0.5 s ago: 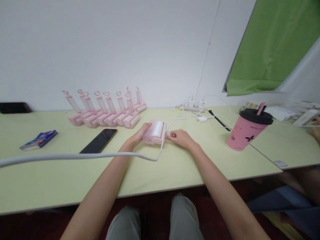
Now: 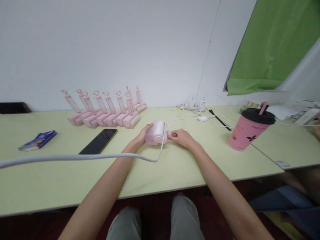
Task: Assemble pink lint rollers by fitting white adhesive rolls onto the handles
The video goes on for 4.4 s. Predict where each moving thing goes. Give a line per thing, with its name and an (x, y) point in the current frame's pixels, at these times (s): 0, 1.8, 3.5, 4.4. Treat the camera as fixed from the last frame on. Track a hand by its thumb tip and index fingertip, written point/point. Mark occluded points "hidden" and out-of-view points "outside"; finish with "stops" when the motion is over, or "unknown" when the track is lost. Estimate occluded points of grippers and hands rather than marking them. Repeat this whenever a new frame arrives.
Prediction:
pink lint roller: (157, 133) (158, 135) (148, 120) (133, 122)
left hand: (154, 124)/(155, 127) (161, 131)/(156, 124) (143, 122)/(143, 122) (127, 122)/(128, 122)
right hand: (167, 137)/(174, 140) (165, 138)/(172, 139) (145, 131)/(147, 119) (135, 133)/(136, 119)

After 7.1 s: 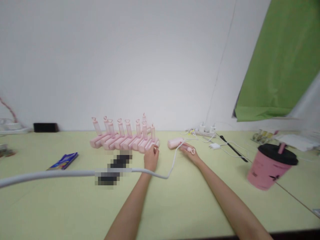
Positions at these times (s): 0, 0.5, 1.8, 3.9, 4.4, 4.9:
pink lint roller handle: (185, 147) (196, 180) (190, 162) (194, 159) (195, 158) (195, 157)
translucent pink roller cover: (174, 143) (176, 165) (171, 157) hidden (149, 159) (149, 159)
white adhesive roll: hidden hidden hidden (177, 154) (174, 151) (177, 147)
pink heart-shaped handle cap: (192, 151) (216, 195) hidden hidden hidden hidden
right hand: (182, 149)/(180, 144) (194, 172)/(183, 159) (185, 160)/(182, 155) (192, 157)/(187, 154) (189, 156)/(185, 151) (190, 156)/(192, 156)

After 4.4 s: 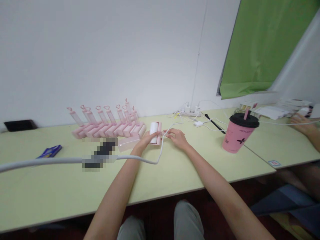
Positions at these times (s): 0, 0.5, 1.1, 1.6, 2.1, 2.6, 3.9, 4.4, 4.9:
left hand: (160, 132)/(158, 130) (163, 132)/(158, 130) (157, 136)/(153, 131) (159, 134)/(158, 126) (164, 139)/(165, 135) (167, 141)/(165, 140) (165, 140)/(163, 141) (165, 139)/(162, 139) (165, 137)/(164, 136)
right hand: (168, 135)/(165, 131) (170, 136)/(174, 135) (171, 136)/(174, 135) (177, 136)/(170, 133) (170, 140)/(170, 137) (172, 138)/(173, 138) (173, 139)/(173, 139) (172, 138)/(172, 139) (170, 142)/(172, 145)

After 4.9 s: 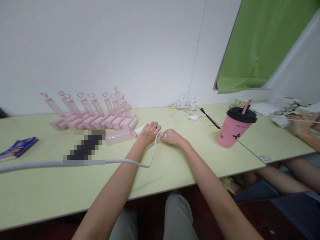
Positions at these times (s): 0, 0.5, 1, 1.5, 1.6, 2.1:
pink lint roller handle: (159, 135) (158, 135) (147, 124) (156, 130) (157, 129) (159, 130)
pink heart-shaped handle cap: (165, 136) (164, 135) (162, 136) (177, 128) (178, 128) (187, 127)
left hand: (157, 132)/(157, 131) (158, 135)/(153, 136) (150, 125)/(148, 129) (154, 134)/(152, 131) (153, 133)/(154, 131) (158, 134)/(161, 129)
right hand: (162, 138)/(165, 140) (162, 136)/(164, 137) (160, 135)/(161, 139) (175, 128)/(178, 127) (179, 128)/(182, 126) (162, 134)/(161, 129)

